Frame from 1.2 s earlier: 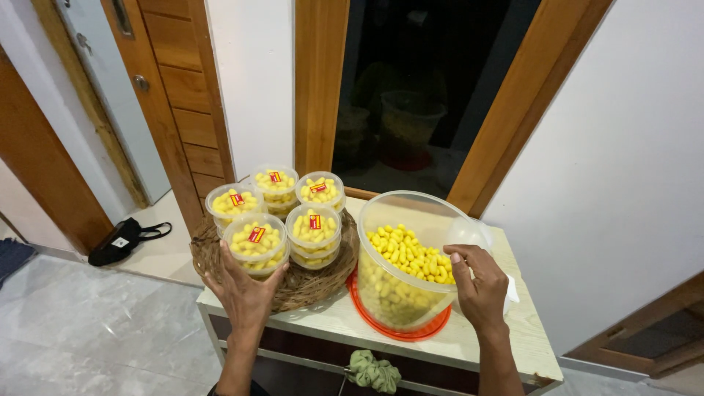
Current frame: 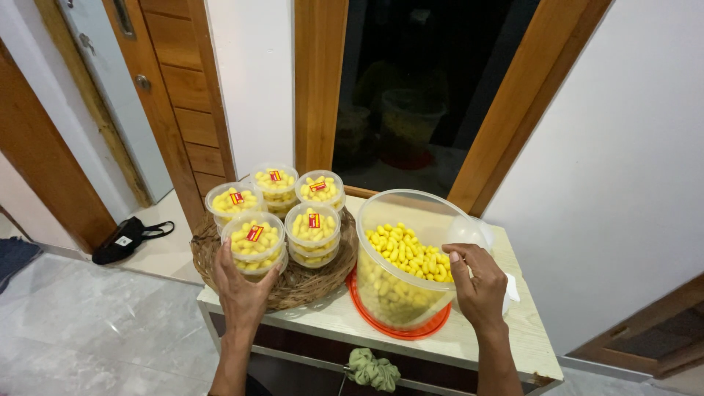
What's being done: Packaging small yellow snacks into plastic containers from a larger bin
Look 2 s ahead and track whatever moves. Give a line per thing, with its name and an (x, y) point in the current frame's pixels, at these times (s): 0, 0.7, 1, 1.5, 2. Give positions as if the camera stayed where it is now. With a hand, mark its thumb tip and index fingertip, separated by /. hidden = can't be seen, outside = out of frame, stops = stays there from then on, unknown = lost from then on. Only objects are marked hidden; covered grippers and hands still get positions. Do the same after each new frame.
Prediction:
left hand: (279, 269)/(228, 240) (280, 269)/(227, 240) (280, 272)/(222, 239) (268, 275)/(217, 256) (340, 266)/(307, 237)
right hand: (456, 254)/(444, 249) (456, 255)/(444, 250) (457, 254)/(444, 249) (461, 256)/(451, 247) (551, 262)/(548, 248)

